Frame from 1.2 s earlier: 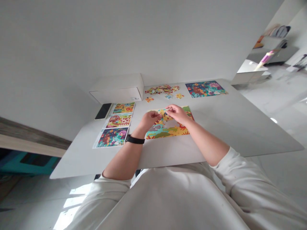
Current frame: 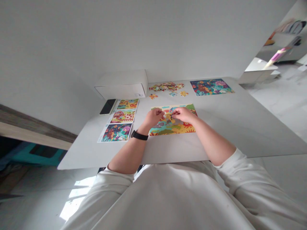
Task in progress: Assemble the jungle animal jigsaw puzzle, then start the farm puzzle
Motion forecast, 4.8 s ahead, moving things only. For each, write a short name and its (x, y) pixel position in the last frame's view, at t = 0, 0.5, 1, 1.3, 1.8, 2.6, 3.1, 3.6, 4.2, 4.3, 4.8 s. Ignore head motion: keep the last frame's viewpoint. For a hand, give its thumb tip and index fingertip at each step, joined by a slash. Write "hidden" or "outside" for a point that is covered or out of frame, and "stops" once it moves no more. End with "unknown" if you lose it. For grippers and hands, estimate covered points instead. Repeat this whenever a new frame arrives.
left hand: (164, 114)/(163, 117) (166, 117)/(164, 119) (167, 124)/(165, 119) (167, 124)/(168, 119) (168, 123)/(167, 119) (168, 124)/(167, 119) (167, 125)/(167, 121) (153, 101)/(152, 108) (153, 98)/(153, 93) stops
right hand: (171, 117)/(171, 116) (172, 118)/(172, 117) (172, 119)/(172, 118) (172, 120)/(171, 118) (172, 120)/(171, 118) (172, 121)/(172, 119) (173, 124)/(171, 119) (176, 124)/(173, 120) (185, 110)/(182, 111) (185, 110)/(183, 111) (187, 109)/(183, 108)

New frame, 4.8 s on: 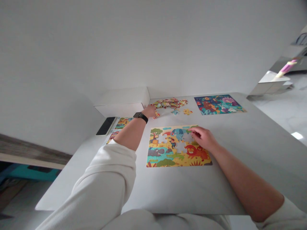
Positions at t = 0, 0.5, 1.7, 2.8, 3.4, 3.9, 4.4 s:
orange and red puzzle piece: (156, 115) (161, 120) (168, 135) (162, 138) (160, 138) stops
left hand: (156, 119)/(156, 112) (162, 119)/(158, 121) (165, 134)/(163, 136) (153, 130)/(154, 132) (157, 136)/(155, 131) stops
right hand: (192, 134)/(188, 131) (190, 125)/(188, 122) (171, 135)/(176, 139) (167, 142)/(163, 137) (167, 142)/(163, 138) (166, 141)/(162, 140) (166, 142)/(163, 141)

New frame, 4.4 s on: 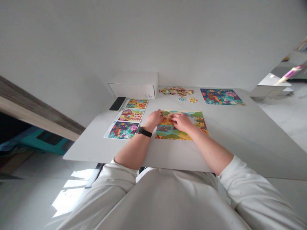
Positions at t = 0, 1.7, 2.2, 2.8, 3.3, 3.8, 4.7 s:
yellow puzzle piece: (193, 100) (193, 100) (192, 100) (196, 102) (188, 116) (186, 120) (186, 123)
left hand: (164, 117)/(162, 114) (156, 107)/(157, 109) (157, 109)/(157, 110) (158, 105)/(158, 106) (185, 115)/(180, 116) (180, 119)/(180, 121) (177, 125)/(180, 122)
right hand: (171, 122)/(169, 122) (197, 104)/(197, 101) (192, 104)/(194, 100) (197, 104)/(199, 105) (188, 118)/(190, 118) (188, 119)/(189, 119) (189, 122)/(189, 120)

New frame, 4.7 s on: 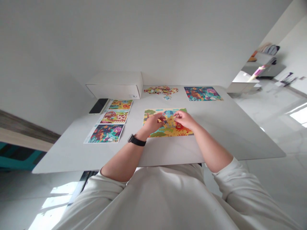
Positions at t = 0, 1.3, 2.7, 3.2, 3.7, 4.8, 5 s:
left hand: (163, 123)/(165, 120) (165, 128)/(167, 125) (171, 133)/(174, 127) stops
right hand: (173, 119)/(173, 117) (173, 123)/(171, 121) (176, 126)/(174, 127) unknown

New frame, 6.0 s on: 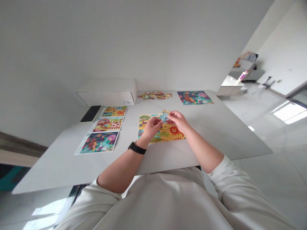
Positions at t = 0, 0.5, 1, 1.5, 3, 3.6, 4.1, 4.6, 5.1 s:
light blue puzzle piece: (164, 117) (162, 118) (164, 119) (164, 119) (173, 120) (172, 120) (172, 120) hidden hidden
left hand: (164, 121)/(160, 122) (161, 119)/(159, 120) (163, 119)/(159, 121) (160, 117)/(160, 120) (165, 130)/(166, 126) (166, 132)/(168, 127) (172, 130)/(174, 125) (169, 130)/(172, 123) (166, 126)/(169, 120)
right hand: (166, 116)/(169, 115) (164, 122)/(165, 120) (166, 120)/(168, 120) (166, 120)/(169, 120) (177, 123)/(174, 120) (175, 123)/(172, 121) (176, 123)/(173, 122) (173, 126)/(171, 124) (168, 124)/(169, 117)

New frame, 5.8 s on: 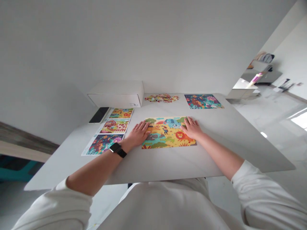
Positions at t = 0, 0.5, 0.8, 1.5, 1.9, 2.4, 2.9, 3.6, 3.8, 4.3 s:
yellow puzzle piece with dark bird pattern: (165, 130) (166, 130) (181, 130) hidden hidden hidden hidden hidden hidden hidden
orange and red puzzle piece: (158, 126) (160, 125) (174, 125) hidden hidden hidden hidden hidden hidden hidden
yellow puzzle piece: (172, 133) (173, 133) (188, 132) hidden hidden hidden hidden hidden hidden hidden
light blue puzzle piece: (178, 125) (179, 124) (192, 124) hidden hidden hidden hidden hidden hidden hidden
jungle animal jigsaw puzzle: (168, 132) (169, 131) (183, 131) (212, 125) (213, 120) (211, 117) (209, 117) (217, 116) stops
left hand: (148, 132)/(149, 124) (143, 149)/(147, 132) (161, 146)/(163, 132) (196, 136)/(194, 127) (198, 131)/(196, 123) (197, 128)/(195, 120) (197, 129)/(195, 119) (156, 100)/(155, 97) (157, 97)/(155, 95) (159, 99)/(158, 96)
right hand: (180, 127)/(184, 119) (190, 131)/(188, 126) (202, 140)/(200, 130) (232, 137)/(232, 127) (231, 130)/(231, 122) (230, 128)/(229, 120) (228, 126)/(222, 118) (175, 101)/(173, 99) (168, 97)/(168, 97) (162, 99)/(162, 96)

